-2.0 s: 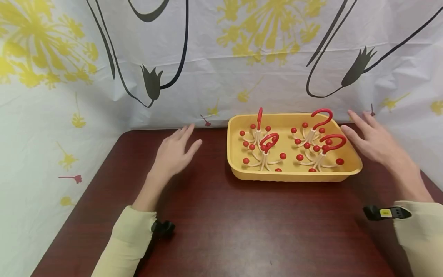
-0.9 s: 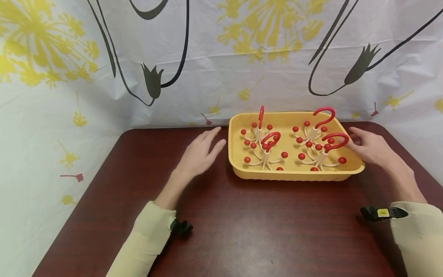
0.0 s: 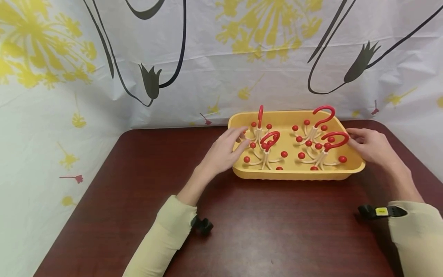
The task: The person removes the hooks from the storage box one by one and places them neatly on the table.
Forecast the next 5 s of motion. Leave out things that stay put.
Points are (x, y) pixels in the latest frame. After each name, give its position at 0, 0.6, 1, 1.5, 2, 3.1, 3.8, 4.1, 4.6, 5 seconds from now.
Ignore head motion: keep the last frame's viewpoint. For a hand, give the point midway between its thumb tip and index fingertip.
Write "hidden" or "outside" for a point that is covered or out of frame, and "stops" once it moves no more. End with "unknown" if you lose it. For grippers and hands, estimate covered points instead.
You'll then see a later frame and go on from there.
red and cream multi-prong hook: (267, 155) (267, 155) (266, 154) (265, 153) (263, 150) (233, 136) (210, 129) (206, 130) (207, 133) (210, 135)
left hand: (254, 135) (270, 138) (272, 138) (272, 135) (268, 130) (232, 115) (206, 110) (202, 112) (204, 117) (205, 119)

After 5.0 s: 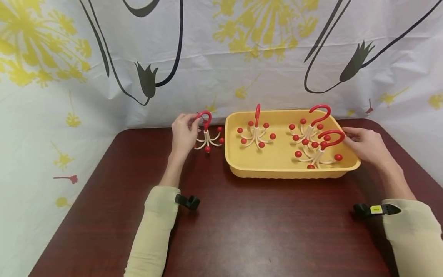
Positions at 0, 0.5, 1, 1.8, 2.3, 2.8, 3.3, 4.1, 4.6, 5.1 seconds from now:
left hand: (203, 118) (205, 116) (204, 115) (209, 109) (223, 110) (245, 113) (258, 116) (263, 115) (262, 117) (257, 117)

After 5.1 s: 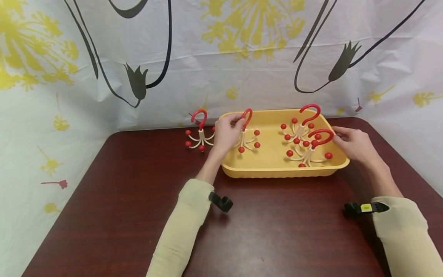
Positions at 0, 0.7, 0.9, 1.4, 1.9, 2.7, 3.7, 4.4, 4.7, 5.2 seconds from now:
red and cream multi-prong hook: (243, 134) (238, 127) (232, 125) (216, 124) (203, 124) (180, 123) (161, 128) (163, 135) stops
left hand: (249, 117) (243, 109) (237, 107) (220, 106) (203, 105) (176, 104) (158, 110) (161, 122) stops

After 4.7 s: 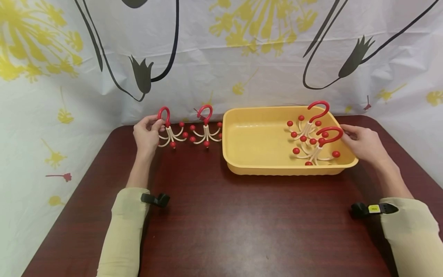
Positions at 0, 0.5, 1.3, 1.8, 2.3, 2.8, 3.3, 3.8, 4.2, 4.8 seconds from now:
left hand: (165, 118) (165, 117) (158, 110) (167, 105) (184, 104) (210, 112) (233, 120) (259, 124) (278, 127) (305, 135)

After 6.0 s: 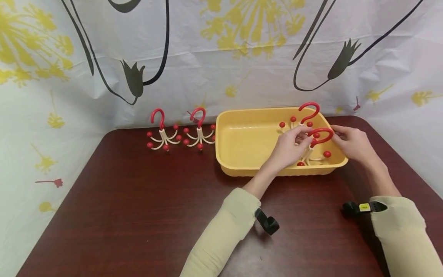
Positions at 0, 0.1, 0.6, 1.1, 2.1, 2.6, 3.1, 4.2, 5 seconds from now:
red and cream multi-prong hook: (309, 151) (308, 151) (306, 152) (307, 145) (294, 140) (281, 140) (260, 141) (219, 146) (187, 147)
left hand: (318, 135) (319, 136) (321, 138) (321, 131) (305, 120) (290, 118) (265, 118) (220, 124) (184, 126)

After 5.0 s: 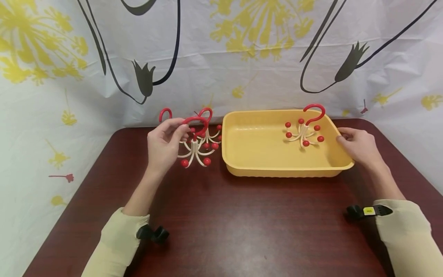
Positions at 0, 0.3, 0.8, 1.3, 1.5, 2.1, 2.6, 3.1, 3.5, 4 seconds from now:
red and cream multi-prong hook: (195, 145) (184, 146) (169, 150) (159, 153) stops
left hand: (192, 125) (180, 127) (162, 130) (153, 135) (152, 137) (152, 142) (149, 143) (141, 136) (137, 130) (145, 120)

